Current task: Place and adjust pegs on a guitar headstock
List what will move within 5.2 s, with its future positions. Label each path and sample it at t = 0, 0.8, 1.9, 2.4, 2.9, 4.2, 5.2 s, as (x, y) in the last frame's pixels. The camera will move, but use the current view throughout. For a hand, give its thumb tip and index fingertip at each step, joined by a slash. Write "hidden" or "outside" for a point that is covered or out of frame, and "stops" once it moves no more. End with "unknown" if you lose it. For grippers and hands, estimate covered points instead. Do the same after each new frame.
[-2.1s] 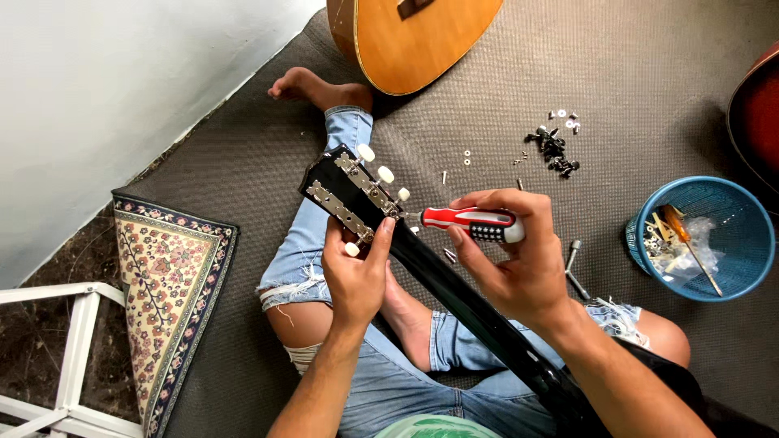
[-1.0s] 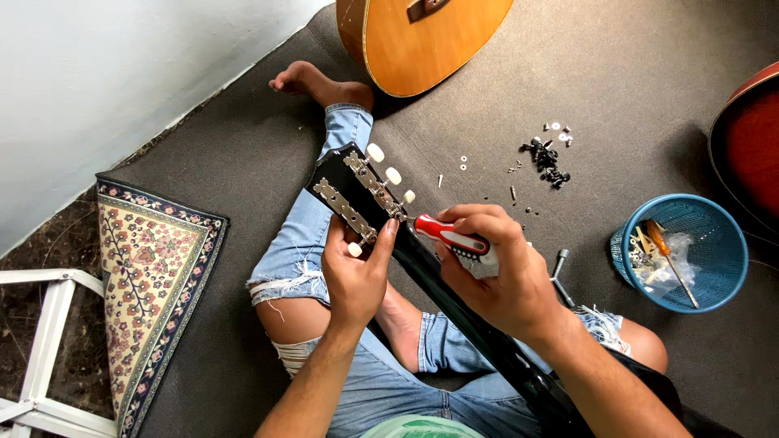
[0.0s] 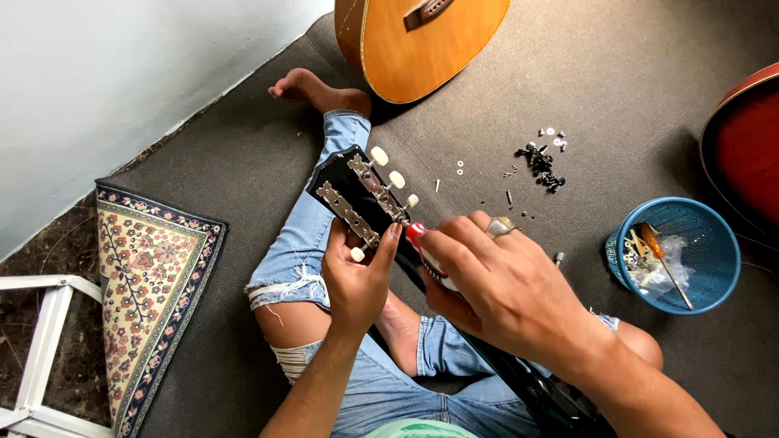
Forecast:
black guitar: (489, 349) (488, 348) (486, 343) (482, 339) (482, 337) (481, 332) (476, 338)
stars-and-stripes screwdriver: (428, 249) (418, 253) (433, 240) (430, 226) (427, 220) (473, 227) (368, 199)
left hand: (395, 229)/(374, 206) (393, 232)/(371, 208) (394, 229)/(370, 205) (391, 228)/(370, 207) (390, 228)/(367, 208) (393, 228)/(366, 204) (396, 235)/(364, 222)
right hand: (421, 274)/(426, 233) (432, 270)/(423, 242) (443, 261)/(447, 213) (438, 250)/(449, 211) (426, 260)/(459, 209) (466, 226)/(481, 221) (393, 228)/(397, 224)

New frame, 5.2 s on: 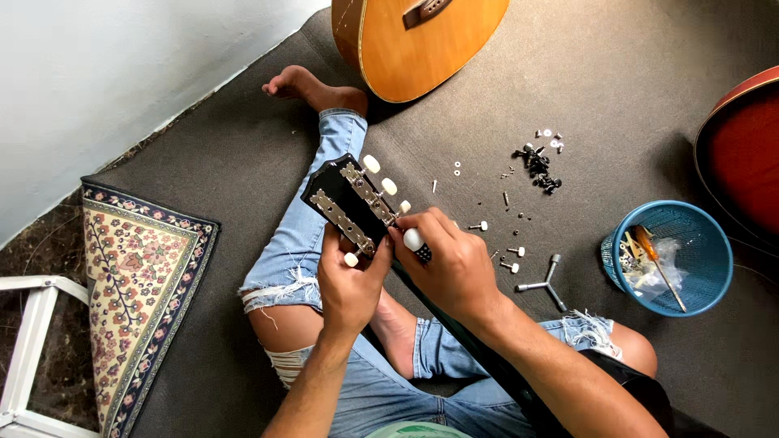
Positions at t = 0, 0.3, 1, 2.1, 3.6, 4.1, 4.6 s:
black guitar: (477, 344) (475, 340) (478, 340) (464, 332) (474, 336) (484, 340) (481, 338)
stars-and-stripes screwdriver: (417, 246) (428, 240) (470, 217) (476, 305) stops
white-knobbed tuning peg: (403, 208) (403, 208) (403, 208) (403, 208) (405, 218) (473, 214) (487, 241)
left hand: (396, 239)/(363, 226) (395, 237)/(365, 223) (374, 235)/(350, 223) (382, 235)/(355, 224) (394, 224)/(363, 216) (380, 227)/(351, 215) (378, 231)/(353, 222)
right hand: (393, 232)/(398, 228) (399, 228)/(401, 222) (461, 229)/(462, 222) (439, 238)/(438, 226) (398, 221)/(397, 220) (466, 216)/(467, 215) (484, 238)/(488, 237)

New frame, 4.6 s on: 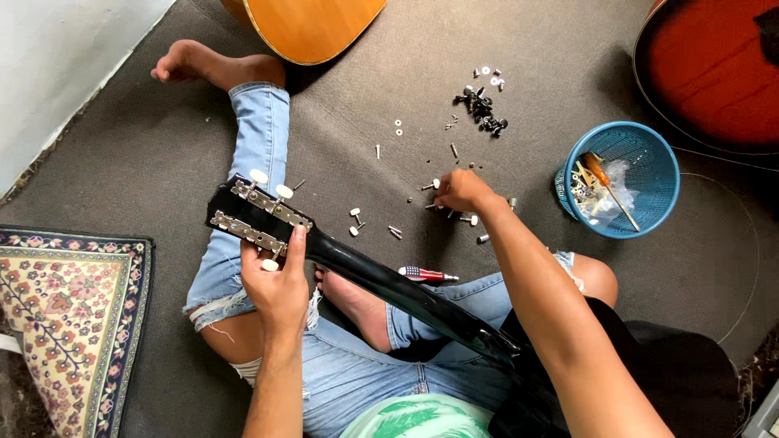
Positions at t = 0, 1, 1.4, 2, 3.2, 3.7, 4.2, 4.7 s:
black guitar: (438, 311) (420, 316) (421, 316) (421, 313) (424, 313) (427, 314) (425, 315) (418, 320)
white-knobbed tuning peg: (435, 204) (319, 202) (310, 208) (312, 205) (314, 206) (314, 205) (387, 187) (393, 191)
left hand: (308, 223)/(278, 218) (312, 225)/(281, 218) (316, 224)/(279, 216) (318, 221)/(280, 217) (314, 220)/(277, 220) (314, 218)/(279, 220) (303, 241)/(270, 240) (295, 261)/(269, 264)
right hand: (437, 197)/(441, 195) (323, 204)/(309, 190) (318, 207)/(305, 193) (322, 205)/(310, 190) (318, 211)/(308, 189) (316, 212)/(307, 191) (385, 191)/(385, 184) (374, 219)/(370, 210)

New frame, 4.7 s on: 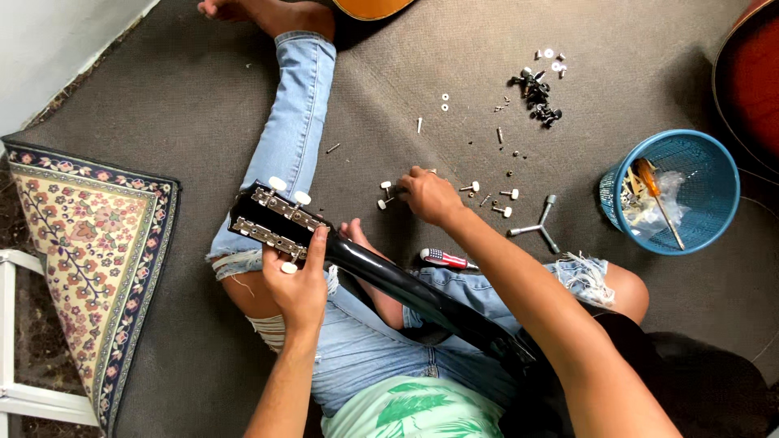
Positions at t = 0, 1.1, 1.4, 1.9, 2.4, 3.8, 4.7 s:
black guitar: (444, 308) (459, 311) (460, 313) (461, 316) (459, 313) (464, 318) (456, 317)
white-knobbed tuning peg: (386, 187) (362, 184) (354, 196) (356, 191) stops
left hand: (328, 229)/(299, 227) (358, 211)/(317, 190) (356, 212)/(316, 191) (359, 211)/(316, 193) (362, 206)/(314, 190) (360, 202)/(310, 189) (354, 205)/(315, 212)
right hand: (405, 198)/(401, 188) (355, 196)/(361, 171) (358, 197)/(361, 182) (361, 194)/(360, 181) (362, 203)/(362, 179) (361, 193)/(353, 175) (366, 203)/(353, 177)

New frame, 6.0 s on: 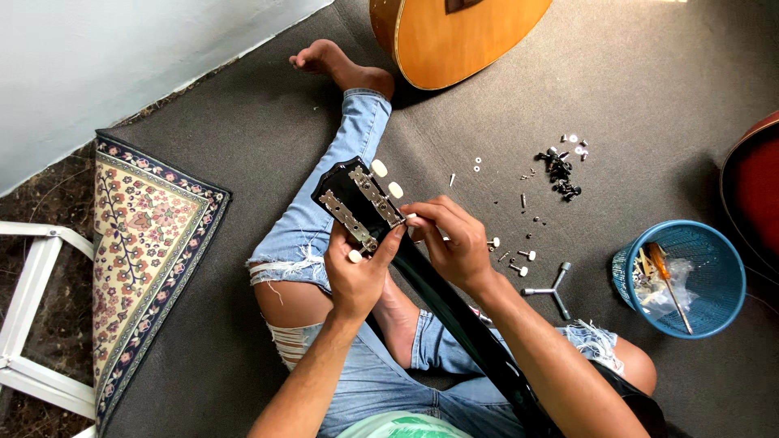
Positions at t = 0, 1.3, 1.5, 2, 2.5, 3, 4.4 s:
white-knobbed tuning peg: (409, 218) (409, 222) (422, 228) (472, 260) (469, 263) (469, 263) hidden
white-knobbed tuning peg: (520, 270) (520, 270) (520, 270) (520, 270) (520, 270) (517, 257) (416, 233)
left hand: (403, 230)/(368, 210) (398, 235)/(365, 213) (386, 243)/(354, 226) (377, 246)/(347, 234) (378, 246)/(346, 232) (389, 241)/(355, 229) (403, 251)/(368, 227)
right hand: (410, 217)/(402, 210) (410, 221)/(408, 221) (426, 223)/(425, 223) (476, 259)/(476, 261) (535, 237)/(533, 233) (520, 272)/(520, 264) (415, 236)/(401, 220)

